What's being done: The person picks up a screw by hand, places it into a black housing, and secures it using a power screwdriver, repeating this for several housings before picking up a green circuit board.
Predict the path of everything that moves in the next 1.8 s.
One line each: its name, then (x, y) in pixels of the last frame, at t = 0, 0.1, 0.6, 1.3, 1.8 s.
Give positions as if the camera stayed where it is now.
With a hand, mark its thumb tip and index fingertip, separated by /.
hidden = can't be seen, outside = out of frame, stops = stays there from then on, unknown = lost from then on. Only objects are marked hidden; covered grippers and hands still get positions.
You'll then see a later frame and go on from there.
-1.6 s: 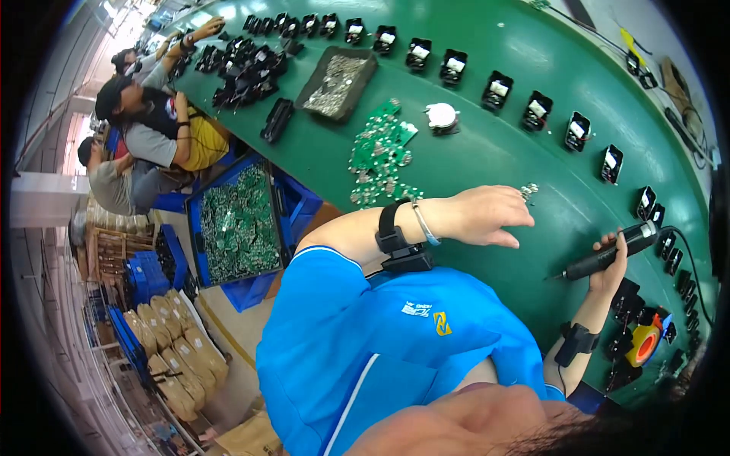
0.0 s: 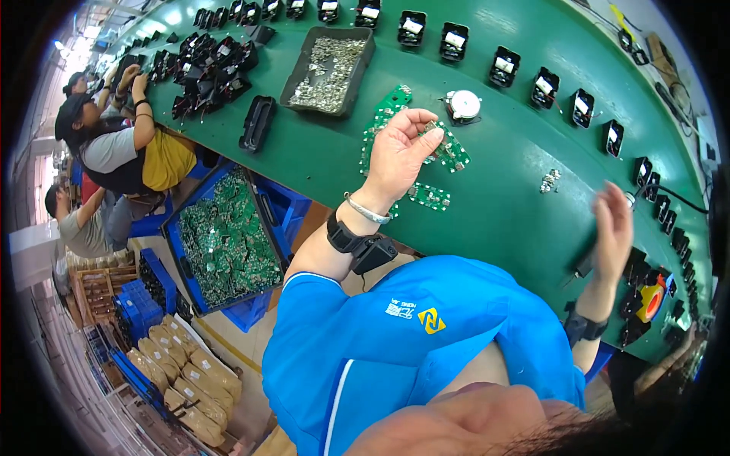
black power screwdriver: (600, 243) (600, 243) (600, 243) (600, 243) (618, 247)
green circuit board: (446, 146) (468, 149) (491, 159) (507, 180) (511, 188)
left hand: (438, 133)/(434, 117) (457, 132)/(454, 119) (484, 147)/(477, 132) (498, 196)/(509, 169) (502, 203)/(512, 175)
right hand: (602, 205)/(608, 186) (543, 187)/(542, 159) (510, 168)/(504, 153) (615, 240)/(642, 241) (607, 244)/(608, 240)

